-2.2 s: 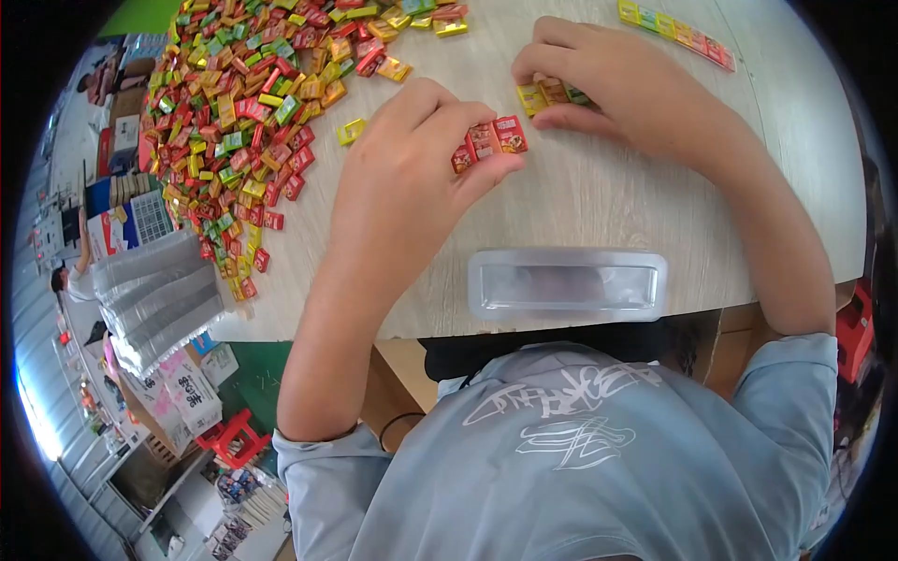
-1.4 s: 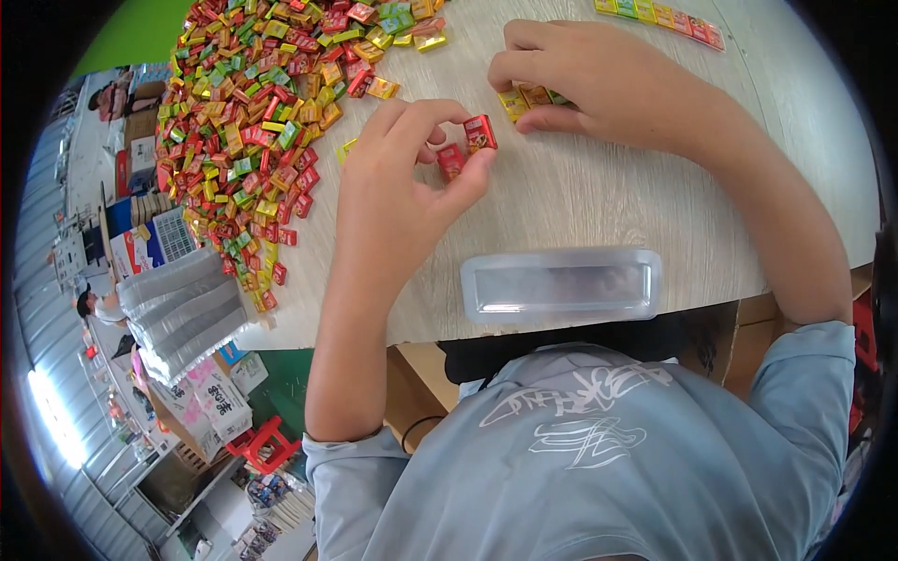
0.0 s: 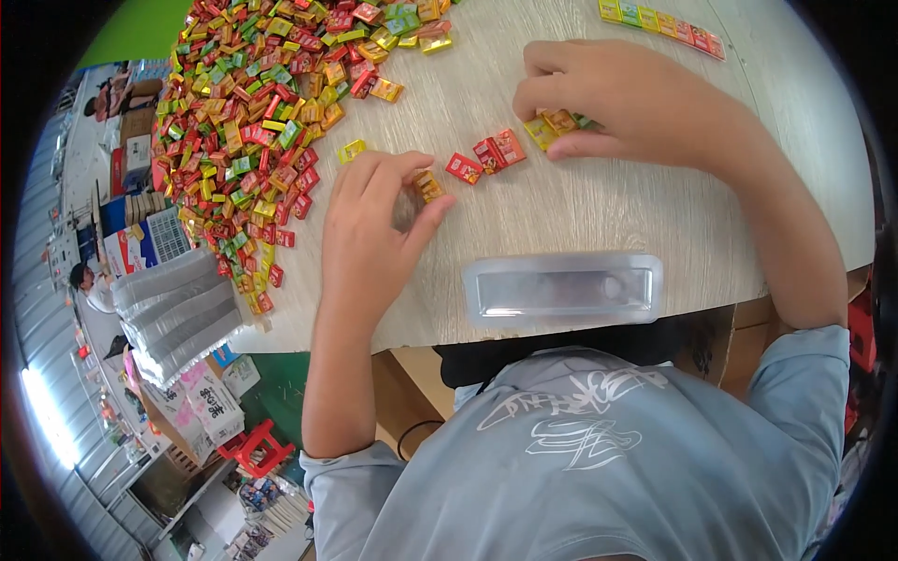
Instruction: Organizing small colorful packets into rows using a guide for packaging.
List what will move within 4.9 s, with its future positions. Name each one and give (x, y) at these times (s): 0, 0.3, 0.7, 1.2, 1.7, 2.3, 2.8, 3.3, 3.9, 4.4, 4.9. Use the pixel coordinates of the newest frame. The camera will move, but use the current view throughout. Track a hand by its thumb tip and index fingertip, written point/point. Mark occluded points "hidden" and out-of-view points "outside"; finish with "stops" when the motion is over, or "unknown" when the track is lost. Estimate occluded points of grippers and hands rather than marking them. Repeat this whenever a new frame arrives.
row of colorful candy packets: (542, 132) (530, 136) (551, 127) (520, 142) (517, 140) (513, 137) (524, 133) (513, 139) (557, 120) (518, 144) (571, 262)
left hand: (438, 202)/(416, 166) (465, 199)/(458, 145) (482, 208)/(486, 158) (439, 210)/(419, 147) (538, 149)/(563, 73) (474, 185)/(462, 130) (501, 165)/(486, 128) (484, 174)/(467, 139) (530, 169)/(519, 112) (497, 178)/(484, 137) (531, 294)/(530, 249)
right hand: (553, 141)/(539, 105) (541, 150)/(530, 117) (565, 142)/(555, 107) (567, 164)/(539, 121) (611, 76)/(589, 43) (569, 152)/(548, 116) (549, 157)/(535, 120) (531, 161)/(519, 122) (569, 140)/(561, 107) (545, 166)/(532, 134) (604, 296)/(606, 259)

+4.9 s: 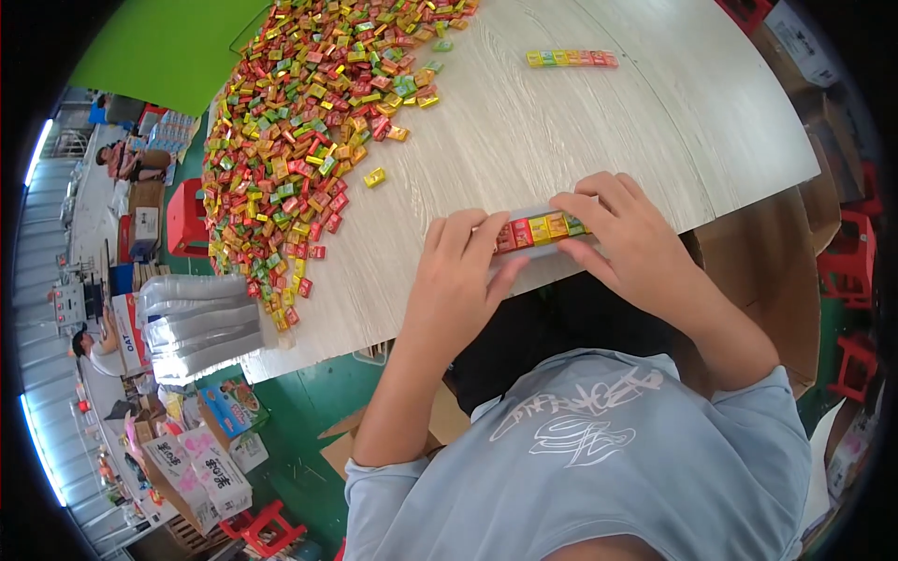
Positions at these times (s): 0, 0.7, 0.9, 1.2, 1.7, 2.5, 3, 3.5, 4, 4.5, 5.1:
row of colorful candy packets: (539, 230) (532, 221) (537, 225) (543, 229) (548, 235) (580, 56) stops
left hand: (516, 263)/(506, 222) (504, 259)/(473, 206) (508, 263)/(473, 207) (518, 271)/(479, 209) (523, 278)/(489, 216) (457, 249)/(418, 202) (389, 187)/(380, 176) (408, 193)/(383, 164) (416, 190)/(395, 164) (416, 210)/(399, 183) (420, 206)/(402, 172)
right hand: (569, 246)/(559, 212) (579, 240)/(564, 200) (567, 236)/(553, 188) (568, 240)/(555, 200) (577, 249)/(566, 202) (605, 69)/(598, 48) (490, 109)/(476, 98) (421, 160)/(396, 152) (429, 147)/(423, 140) (436, 191)/(423, 173) (433, 99)/(415, 93)

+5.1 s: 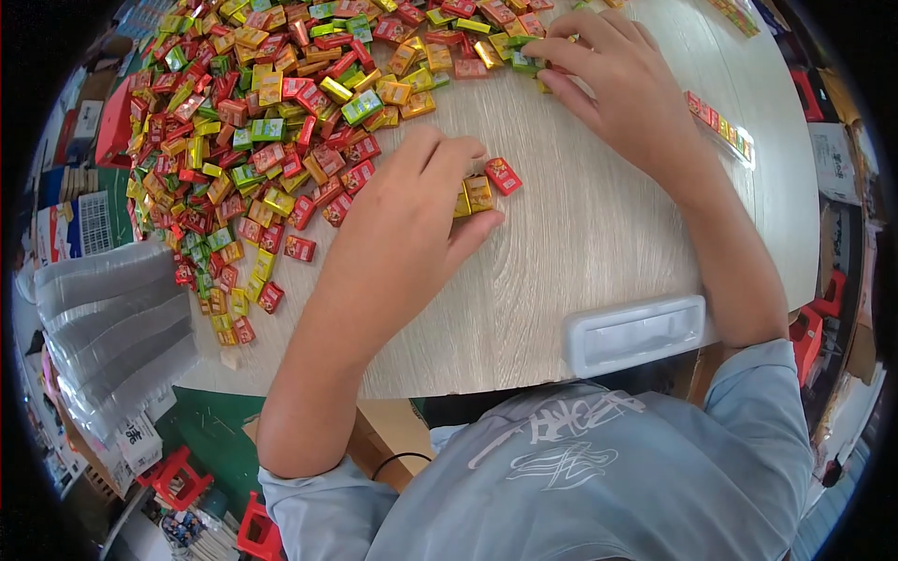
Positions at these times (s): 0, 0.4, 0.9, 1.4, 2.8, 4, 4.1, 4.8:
row of colorful candy packets: (478, 194) (478, 194) (479, 194) (489, 185) (522, 180) (509, 192) (533, 202) (630, 327)
left hand: (482, 218)/(478, 160) (474, 219)/(476, 163) (480, 214)/(478, 162) (488, 212)/(480, 161) (436, 155)/(418, 110) (502, 218)/(486, 179) (520, 228)/(507, 188) (577, 349)/(583, 314)
right hand: (555, 75)/(536, 53) (553, 124)/(531, 113) (573, 141)/(568, 114) (542, 153)/(522, 118) (585, 126)/(570, 102) (544, 206)/(541, 178) (568, 218)/(570, 192) (650, 336)/(666, 306)

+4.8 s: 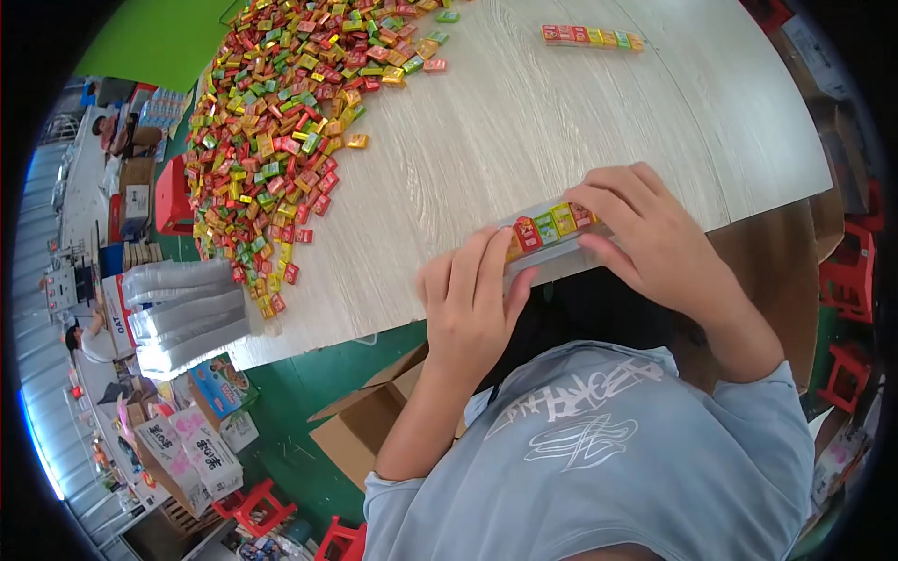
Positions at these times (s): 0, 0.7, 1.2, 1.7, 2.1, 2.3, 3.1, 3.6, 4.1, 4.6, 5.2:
row of colorful candy packets: (546, 227) (540, 230) (542, 230) (546, 234) (542, 238) (544, 235) (572, 33) (587, 31) stops
left hand: (527, 272)/(501, 230) (523, 269)/(512, 222) (530, 268)/(512, 219) (533, 271)/(488, 188) (526, 273)/(486, 188) (523, 279)/(474, 189) (392, 216)/(377, 185) (386, 253)/(364, 227) (381, 238)/(366, 223) (395, 241)/(371, 207) (332, 164)/(311, 136)
right hand: (589, 238)/(572, 197) (577, 259)/(551, 216) (578, 250)/(556, 213) (572, 253)/(565, 215) (587, 250)/(571, 229) (597, 244)/(573, 225) (573, 42)/(559, 24) (399, 117)/(374, 107) (390, 123)/(369, 117) (422, 203)/(402, 203) (412, 95)/(389, 88)

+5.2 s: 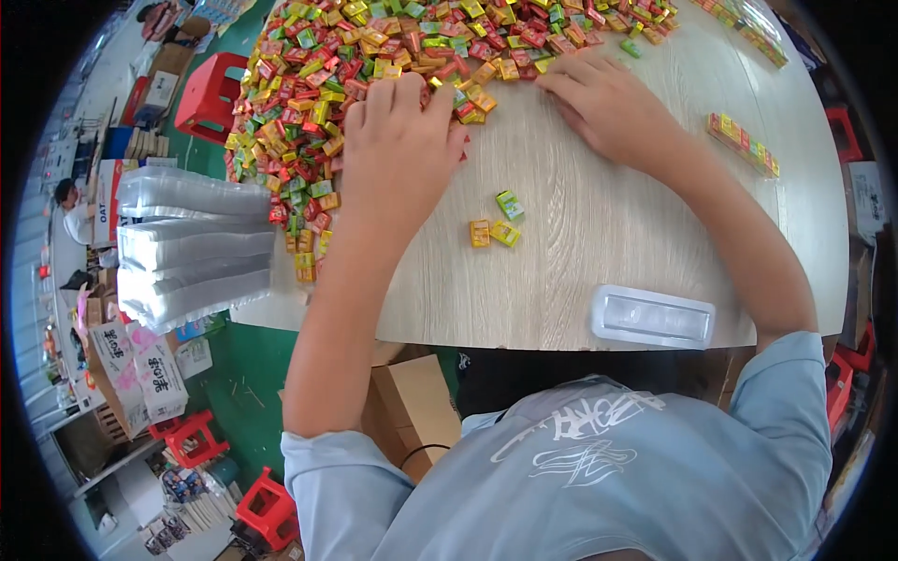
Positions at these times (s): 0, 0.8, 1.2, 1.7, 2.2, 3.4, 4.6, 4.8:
row of colorful candy packets: (501, 226) (501, 226) (501, 228) (507, 238) (539, 228) stops
left hand: (452, 134)/(443, 92) (457, 269)/(437, 256) (483, 256)/(473, 215) (502, 260)/(487, 226) (531, 251)/(521, 216) (444, 217)/(423, 178) (497, 218)/(495, 174) (496, 246)/(495, 200)
right hand: (565, 104)/(545, 85) (529, 190)/(509, 173) (531, 217)/(508, 196) (528, 248)/(510, 220) (562, 241)/(546, 212) (459, 162)/(444, 151) (514, 172)/(507, 156) (580, 184)/(574, 167)

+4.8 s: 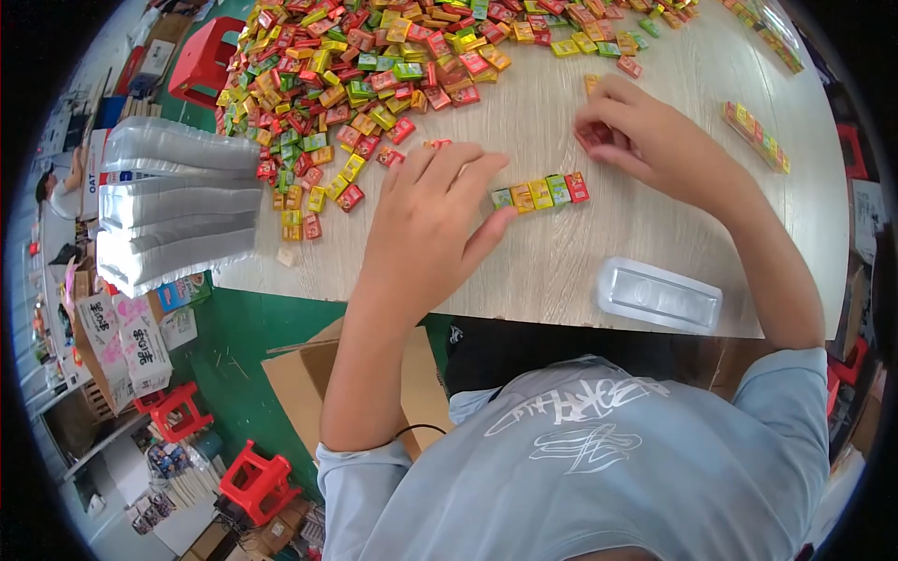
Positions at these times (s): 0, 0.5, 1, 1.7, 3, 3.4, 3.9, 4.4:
row of colorful candy packets: (540, 194) (566, 191) (664, 237) (648, 285) (652, 287) (651, 298) (658, 298) (761, 134)
translucent plastic guide tray: (658, 296) (658, 296) (658, 296) (639, 291) (647, 293) (648, 305) (650, 305) (655, 299)
left hand: (501, 210)/(504, 161) (533, 221)/(536, 177) (615, 248)/(628, 209) (584, 298)/(606, 257) (623, 304)/(644, 254) (624, 311)/(648, 254) (622, 312)/(649, 233) (603, 251)/(612, 178)
right hand: (592, 154)/(587, 136) (597, 198)/(592, 162) (682, 261)/(689, 225) (670, 328)/(684, 296) (669, 320)/(677, 301) (657, 326)/(670, 306) (676, 320)/(687, 303) (791, 172)/(790, 158)

